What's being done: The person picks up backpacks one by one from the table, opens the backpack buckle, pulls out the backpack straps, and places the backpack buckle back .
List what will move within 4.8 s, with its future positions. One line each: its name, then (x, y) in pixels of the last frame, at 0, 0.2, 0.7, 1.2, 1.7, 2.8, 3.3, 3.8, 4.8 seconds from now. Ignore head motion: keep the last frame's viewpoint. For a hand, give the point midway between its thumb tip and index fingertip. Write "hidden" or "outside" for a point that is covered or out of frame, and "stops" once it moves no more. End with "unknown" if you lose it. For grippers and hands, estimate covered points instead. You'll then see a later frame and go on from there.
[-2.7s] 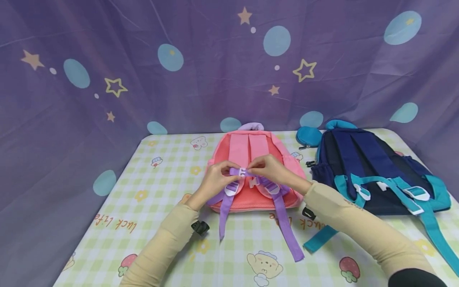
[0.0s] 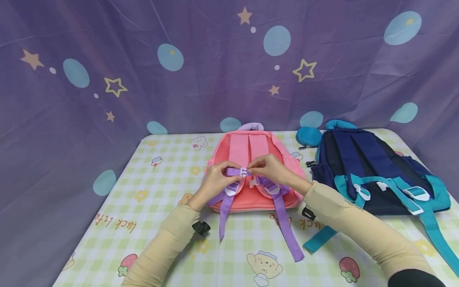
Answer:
purple chest strap: (234, 171) (234, 171) (235, 171) (235, 172) (236, 172) (237, 175) (239, 175) (240, 173) (241, 182)
left hand: (237, 173) (237, 173) (238, 173) (238, 173) (239, 173) (235, 175) (236, 175) (236, 178) (241, 184)

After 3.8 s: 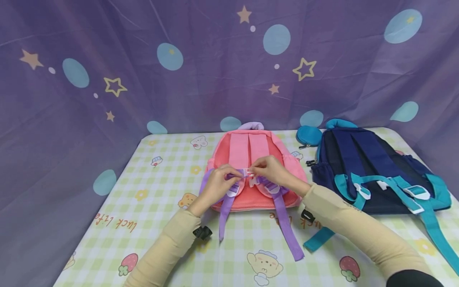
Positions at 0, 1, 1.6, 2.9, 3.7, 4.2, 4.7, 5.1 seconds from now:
white plastic buckle: (249, 173) (248, 175) (247, 174) (249, 181) (251, 185) (253, 187) (254, 190) (255, 192)
purple chest strap: (240, 173) (241, 182) (245, 185) (251, 188) (248, 186) stops
right hand: (245, 170) (246, 173) (246, 174) (247, 181) (249, 183) (251, 184) (253, 186) (254, 188)

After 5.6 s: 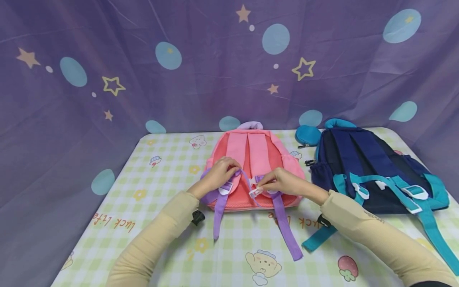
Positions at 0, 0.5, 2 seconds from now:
white plastic buckle: (255, 192) (257, 194) (265, 201)
purple chest strap: (247, 183) (247, 182) (237, 178)
right hand: (254, 189) (255, 191) (262, 198)

